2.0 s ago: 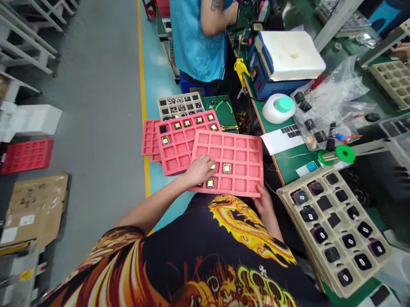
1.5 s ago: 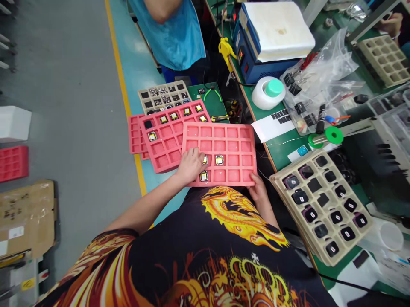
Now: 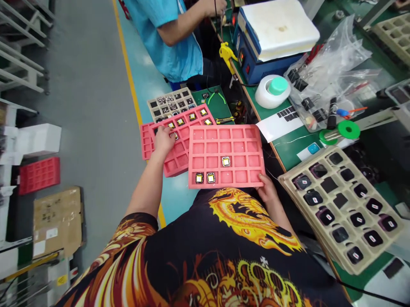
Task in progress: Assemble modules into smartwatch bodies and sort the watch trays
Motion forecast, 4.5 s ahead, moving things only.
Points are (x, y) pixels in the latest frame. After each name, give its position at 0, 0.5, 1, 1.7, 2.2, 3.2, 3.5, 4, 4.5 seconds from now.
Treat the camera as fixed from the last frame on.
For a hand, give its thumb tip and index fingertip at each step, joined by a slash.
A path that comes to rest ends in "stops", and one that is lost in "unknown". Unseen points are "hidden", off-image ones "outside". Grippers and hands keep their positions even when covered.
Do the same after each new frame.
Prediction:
light pink compartment tray: (226, 156) (224, 155) (224, 154) (227, 156) (224, 155) (218, 154) (215, 155) (214, 154) (220, 151)
square black and yellow watch module: (226, 161) (227, 161) (226, 163) (227, 156) (202, 138) (214, 145) (217, 148) (223, 156) (233, 169)
square black and yellow watch module: (211, 177) hidden hidden (212, 177) (208, 177) (202, 177) (203, 178) (205, 178) hidden
left hand: (175, 136)/(175, 132) (228, 162)/(226, 161) (228, 164)/(227, 160) (225, 155)/(226, 151) (201, 135)/(200, 132) (216, 141)/(216, 137) (220, 147)/(220, 141) (227, 156)/(227, 149) (237, 170)/(240, 163)

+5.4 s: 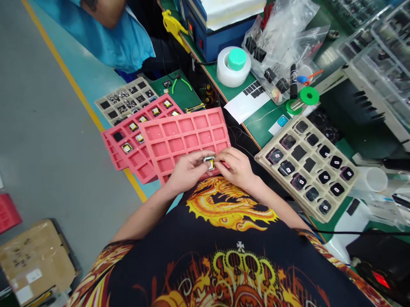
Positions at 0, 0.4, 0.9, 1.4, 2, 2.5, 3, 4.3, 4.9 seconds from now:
light pink compartment tray: (187, 143) (187, 143) (187, 143) (187, 143) (187, 143) (187, 143) (187, 143) (195, 147) (203, 146)
square black and yellow watch module: (209, 163) (208, 166) (208, 167) (208, 166) (208, 164) (208, 162) (210, 161) (160, 137) (140, 132)
square black and yellow watch module: hidden hidden hidden hidden hidden hidden (182, 175) (185, 174) (193, 171)
left hand: (214, 165)/(217, 156) (213, 166)/(214, 158) (214, 169)/(214, 161) (213, 165)/(211, 159) (212, 162)/(212, 157) (213, 161)/(214, 156) (215, 163)/(220, 158) (164, 137)/(160, 129) (145, 129)/(140, 125)
right hand: (216, 161)/(214, 164) (213, 173)/(212, 166) (210, 176)/(212, 169) (211, 173)/(214, 166) (211, 172)/(211, 163) (215, 169)/(212, 162) (217, 166)/(214, 166) (229, 156)/(233, 146) (233, 152)/(233, 155)

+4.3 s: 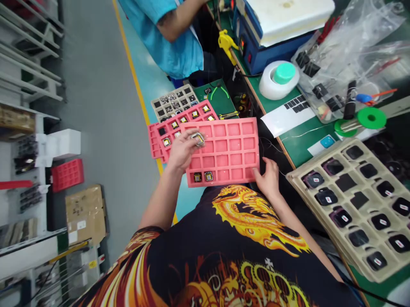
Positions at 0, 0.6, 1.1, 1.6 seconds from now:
light pink compartment tray: (222, 153) (228, 153) (237, 152) (237, 151)
square black and yellow watch module: (198, 139) (180, 131) (188, 129) (188, 130)
square black and yellow watch module: (197, 177) (202, 176) (211, 174) (211, 174)
square black and yellow watch module: (208, 176) (215, 175) (223, 173) (222, 174)
left hand: (201, 140)/(198, 132) (183, 129)/(180, 125) (187, 130)/(189, 127) (207, 167)/(206, 167)
right hand: (254, 168)/(260, 159) (259, 165)/(257, 167) (269, 166)/(267, 166) (268, 166)/(266, 167)

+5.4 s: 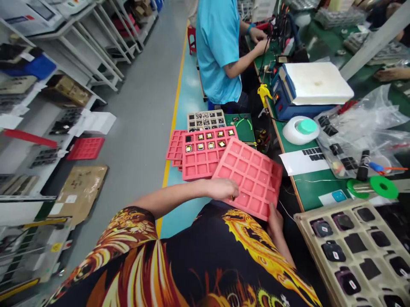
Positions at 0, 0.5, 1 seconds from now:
square black and yellow watch module: (232, 196) (189, 158) (191, 156)
left hand: (229, 192)/(232, 199) (187, 159)/(190, 159) (192, 162)/(195, 161)

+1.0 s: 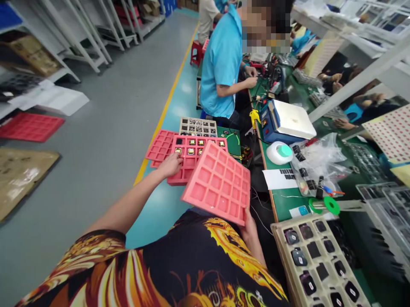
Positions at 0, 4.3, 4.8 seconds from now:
right hand: (245, 205)/(240, 206) (222, 230)/(220, 230) (223, 231)/(221, 231)

